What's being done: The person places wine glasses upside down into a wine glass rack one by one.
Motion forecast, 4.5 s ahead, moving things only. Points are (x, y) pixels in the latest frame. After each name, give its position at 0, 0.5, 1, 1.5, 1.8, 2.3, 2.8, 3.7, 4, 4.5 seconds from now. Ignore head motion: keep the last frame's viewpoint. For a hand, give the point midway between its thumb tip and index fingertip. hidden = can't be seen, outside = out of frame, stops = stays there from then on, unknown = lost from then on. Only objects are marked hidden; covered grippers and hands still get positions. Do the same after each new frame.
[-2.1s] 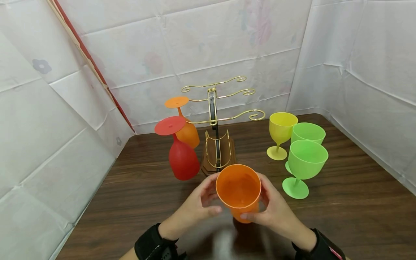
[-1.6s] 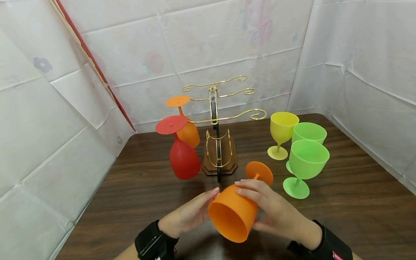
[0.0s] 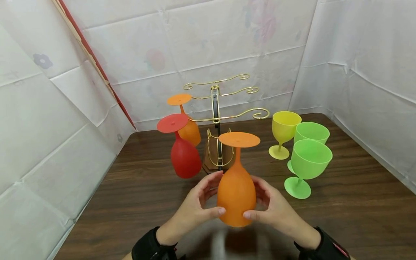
orange plastic wine glass: (237, 188) (233, 191) (216, 188) (171, 187) (166, 188) (153, 179) (152, 168) (157, 129) (158, 120) hidden
left hand: (219, 189) (225, 197) (207, 194) (163, 192) (157, 193) (145, 183) (143, 172) (151, 132) (154, 126) unknown

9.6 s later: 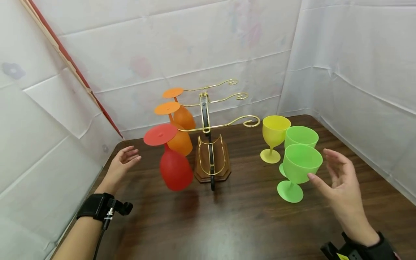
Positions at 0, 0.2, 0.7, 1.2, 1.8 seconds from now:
green plastic wine glass: (300, 168) (300, 168) (300, 167) (299, 167) (267, 180)
left hand: (130, 151) (131, 160) (136, 190) (144, 198) (164, 204)
right hand: (314, 163) (316, 164) (303, 165) (297, 165) (267, 178)

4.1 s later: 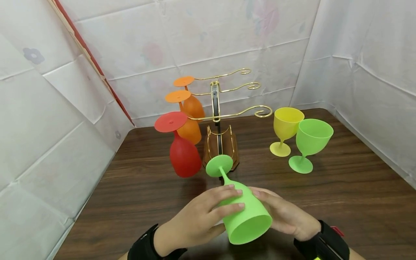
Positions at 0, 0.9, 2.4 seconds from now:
green plastic wine glass: (242, 207) (240, 186) (246, 163)
left hand: (232, 214) (224, 187) (212, 181)
right hand: (240, 193) (242, 184) (245, 168)

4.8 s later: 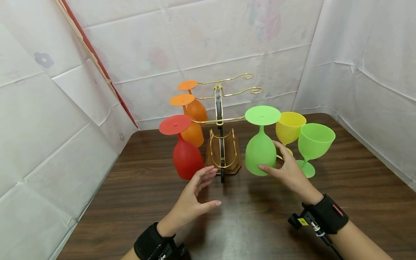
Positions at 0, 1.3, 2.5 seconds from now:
green plastic wine glass: (314, 144) (314, 144) (319, 136)
right hand: (260, 153) (322, 137) (316, 137)

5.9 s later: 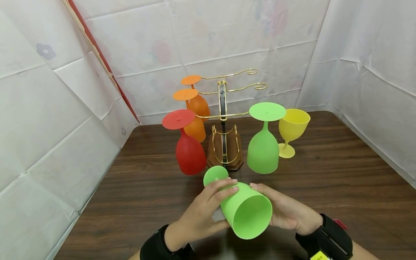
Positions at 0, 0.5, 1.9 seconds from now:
green plastic wine glass: (242, 207) (239, 190) (248, 186)
left hand: (231, 206) (221, 186) (221, 190)
right hand: (243, 192) (239, 181) (245, 189)

